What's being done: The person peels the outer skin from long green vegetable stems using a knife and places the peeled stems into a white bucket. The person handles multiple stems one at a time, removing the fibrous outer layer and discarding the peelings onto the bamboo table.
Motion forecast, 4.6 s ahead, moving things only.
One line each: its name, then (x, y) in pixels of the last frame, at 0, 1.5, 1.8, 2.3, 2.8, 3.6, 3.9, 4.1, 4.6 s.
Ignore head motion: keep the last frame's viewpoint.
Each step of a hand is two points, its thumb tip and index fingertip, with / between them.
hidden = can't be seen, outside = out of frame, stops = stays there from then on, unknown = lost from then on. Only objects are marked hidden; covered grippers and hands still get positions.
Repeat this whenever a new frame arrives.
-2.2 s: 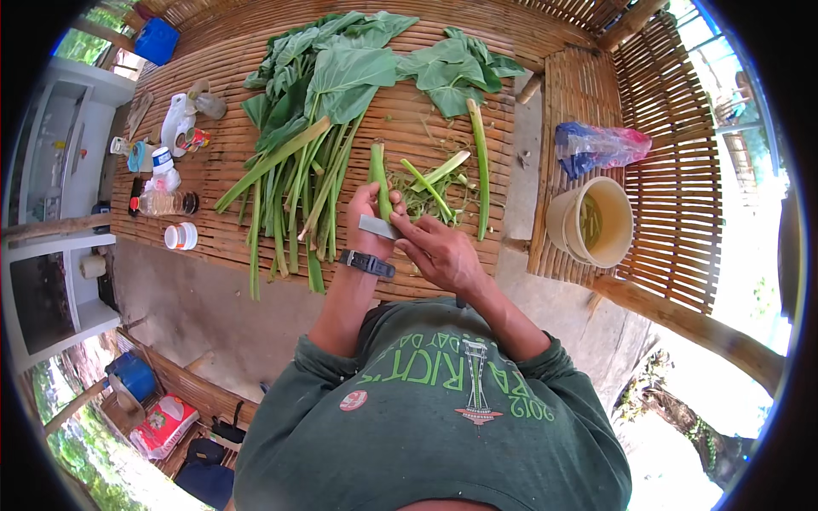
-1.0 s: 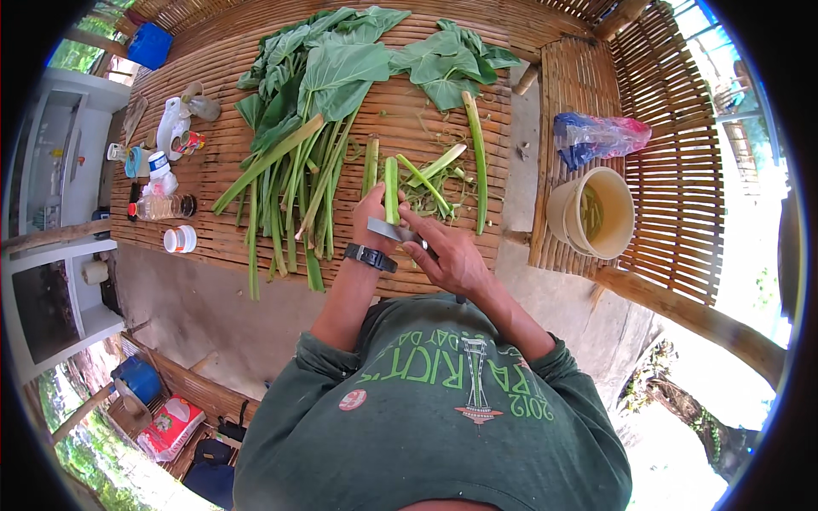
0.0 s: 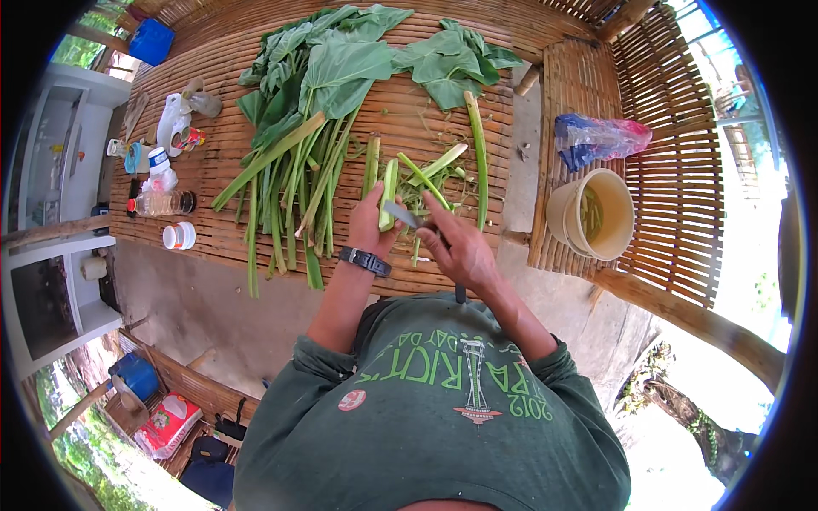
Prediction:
kitchen knife: (414, 221) (398, 232) (429, 188) (442, 194) (400, 231) (445, 190) (437, 195) (413, 217) (411, 209)
left hand: (376, 183)/(391, 190) (376, 180)/(391, 184) (380, 183)/(391, 189) (370, 180)/(393, 181) (373, 178)/(395, 178) (384, 187)/(395, 175) (403, 196)/(397, 178) stops
right hand: (423, 234)/(429, 194) (404, 246)/(401, 210) (438, 202)/(438, 177) (449, 205)/(457, 172) (406, 246)/(402, 213) (454, 199)/(458, 177) (442, 207)/(443, 180) (419, 231)/(417, 190) (420, 220)/(413, 190)

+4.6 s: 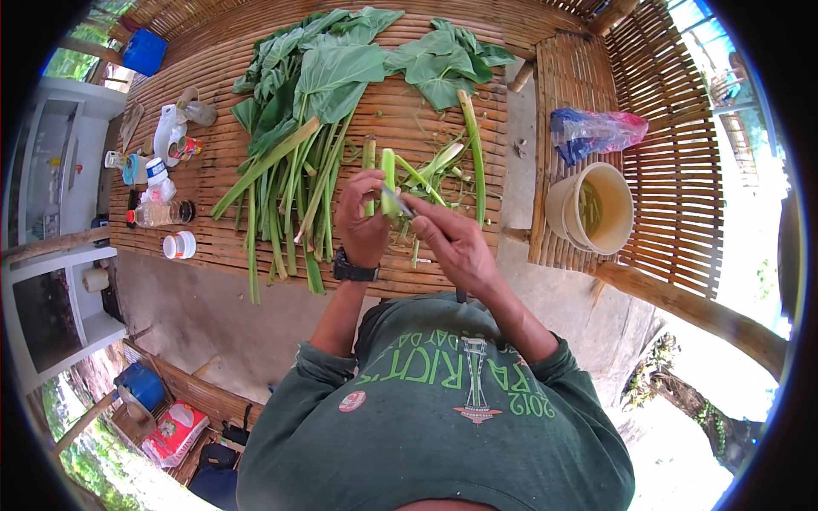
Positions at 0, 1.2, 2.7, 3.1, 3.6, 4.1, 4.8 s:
kitchen knife: (408, 211) (401, 201) (462, 214) (511, 203) (603, 221) (595, 237) (576, 241)
thick green stem piece: (389, 183) (389, 186) (471, 188) (512, 174) (594, 196) (609, 216) hidden
left hand: (396, 196)/(381, 184) (388, 198)/(387, 182) (477, 189)/(455, 168) (514, 169)/(507, 162) (589, 204)/(582, 203) (614, 221)/(602, 206) (397, 170)/(374, 164)
right hand: (417, 221)/(409, 192) (410, 213)/(402, 192) (468, 224)/(464, 221) (503, 189)/(499, 188) (604, 234)/(603, 226) (598, 233)/(592, 233) (577, 242)/(569, 241)

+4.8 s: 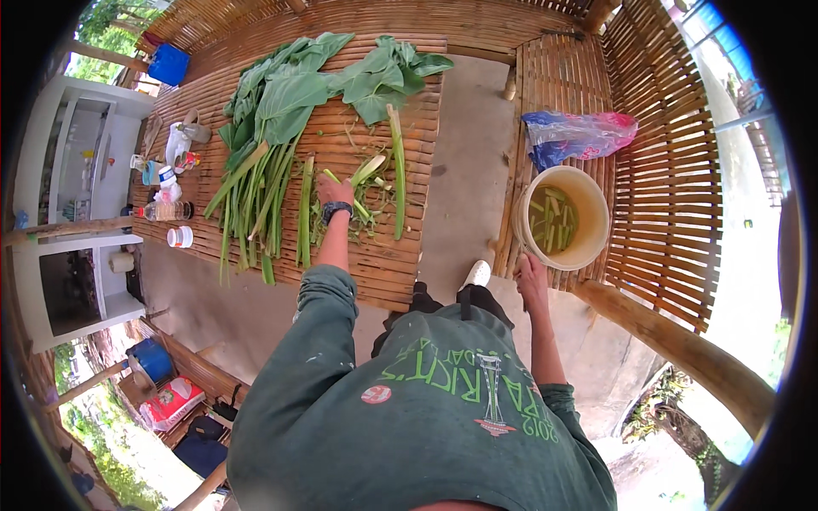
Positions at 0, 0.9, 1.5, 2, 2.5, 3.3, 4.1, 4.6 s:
kitchen knife: (524, 253) (301, 201) (341, 205) (274, 217) (268, 218) (340, 197) (254, 223) (392, 179)
slender light green stem: (346, 194) (267, 204) (235, 207) (244, 209) (249, 202) (220, 202) (241, 190) (214, 209)
left hand: (342, 181)/(323, 176) (286, 203)/(283, 192) (242, 201)/(238, 189) (271, 211)/(265, 195) (276, 212)/(271, 195) (231, 208)/(224, 199) (268, 213)/(257, 200) (214, 209)/(211, 198)
right hand: (523, 255)/(518, 253) (304, 217)/(312, 197) (332, 212)/(340, 208) (275, 231)/(282, 203) (271, 232)/(271, 202) (344, 209)/(353, 189) (258, 238)/(258, 207) (387, 184)/(392, 175)

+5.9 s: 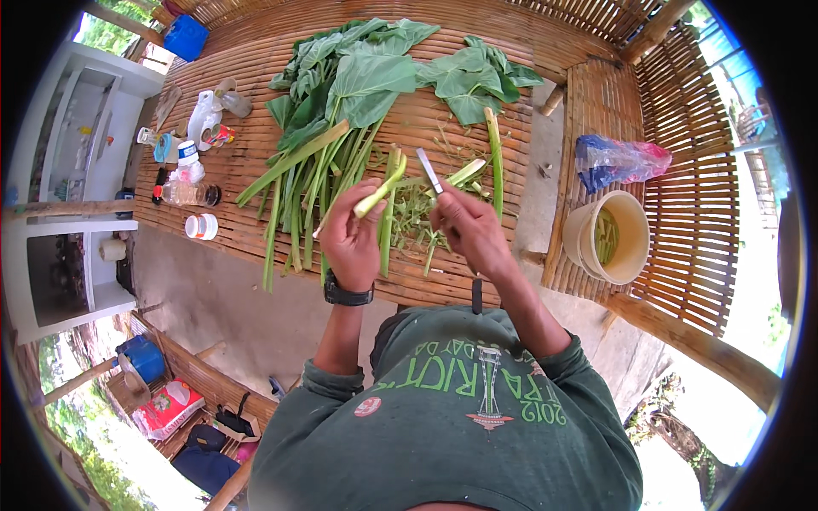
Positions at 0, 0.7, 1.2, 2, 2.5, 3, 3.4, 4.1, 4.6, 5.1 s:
kitchen knife: (436, 184) (436, 201) (399, 219) (495, 197) (445, 204) (429, 209) (414, 228) (439, 191) (444, 189) (408, 237)
slender light green stem: (385, 188) (362, 183) (380, 182) (322, 183) (365, 190) (374, 175) (387, 173) (406, 183) (381, 184) (389, 181)
left hand: (376, 202)/(369, 186) (368, 192)/(351, 182) (386, 200)/(378, 189) (293, 193)/(286, 189) (338, 181)/(330, 176) (385, 187)/(386, 172) (382, 179)/(393, 169) (393, 194)/(408, 180) (378, 193)/(391, 179) (385, 190)/(398, 177)
right hand: (445, 197)/(432, 181) (442, 220)/(444, 188) (409, 239)/(402, 193) (492, 201)/(491, 197) (429, 212)/(434, 198) (421, 222)/(425, 207) (420, 245)/(419, 203) (451, 200)/(435, 198) (456, 207)/(454, 182) (418, 252)/(408, 215)

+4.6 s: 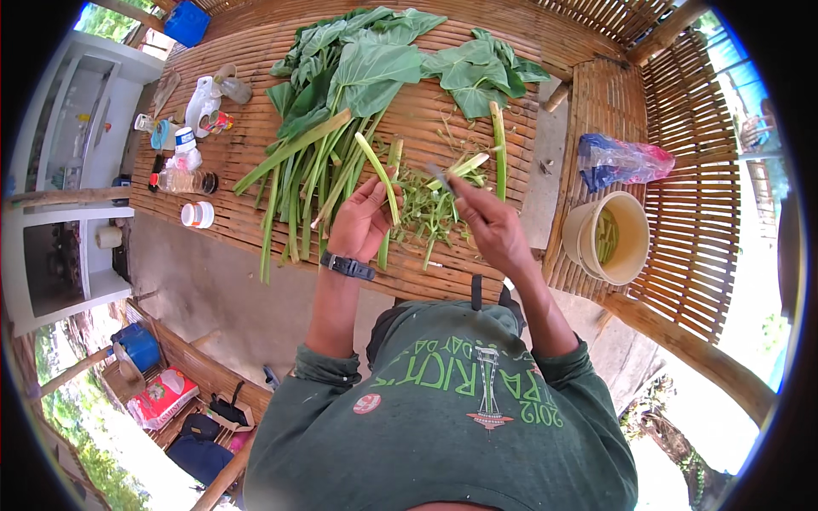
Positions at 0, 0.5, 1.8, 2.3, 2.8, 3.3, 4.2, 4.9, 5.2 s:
kitchen knife: (447, 184) (409, 232) (441, 202) (416, 243) (416, 241) (467, 176) (441, 214) (578, 231) (624, 251)
slender light green stem: (382, 176) (390, 174) (389, 175) (390, 180) (392, 185) (397, 190) (381, 194) (566, 198) (630, 233)
left hand: (378, 186)/(392, 171) (386, 183)/(399, 170) (385, 188)/(389, 170) (382, 186)/(389, 177) (382, 186)/(391, 183) (385, 198)/(396, 185) (376, 204)/(381, 190) (557, 213)/(554, 211) (620, 241)/(616, 237)
right hand: (459, 203)/(458, 176) (419, 248)/(410, 209) (448, 220)/(449, 187) (427, 257)/(416, 221) (428, 257)/(417, 220) (474, 195)/(471, 171) (449, 229)/(446, 210) (582, 245)/(579, 228) (627, 264)/(621, 253)

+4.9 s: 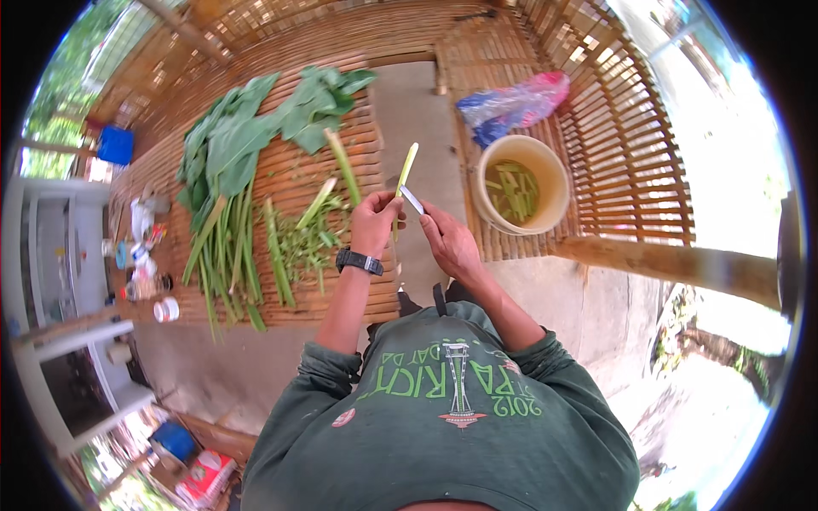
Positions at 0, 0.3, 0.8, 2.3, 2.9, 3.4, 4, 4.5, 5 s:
kitchen knife: (419, 207) (502, 199) (532, 246) (299, 228) (320, 225) (280, 253) (288, 249) (290, 243) (296, 243)
slender light green stem: (403, 181) (504, 177) (503, 178) hidden hidden hidden hidden hidden hidden
short white-tipped green stem: (317, 203) (317, 203) (317, 203) (282, 228) (262, 236) (282, 243) (291, 245) (292, 247) (295, 255)
left hand: (398, 200)/(398, 198) (494, 191)/(490, 188) (499, 175)/(489, 159) (282, 231)/(276, 221) (245, 230)/(258, 230) (271, 233)/(279, 233) (282, 242)/(287, 234) (289, 244)/(295, 239) (297, 253)/(297, 246)
right hand: (425, 219)/(424, 203) (507, 211)/(503, 203) (530, 243)/(519, 252) (294, 243)/(302, 233) (320, 240)/(329, 231) (282, 265)/(281, 249) (289, 261)/(289, 246) (296, 253)/(300, 246) (300, 256)/(310, 250)

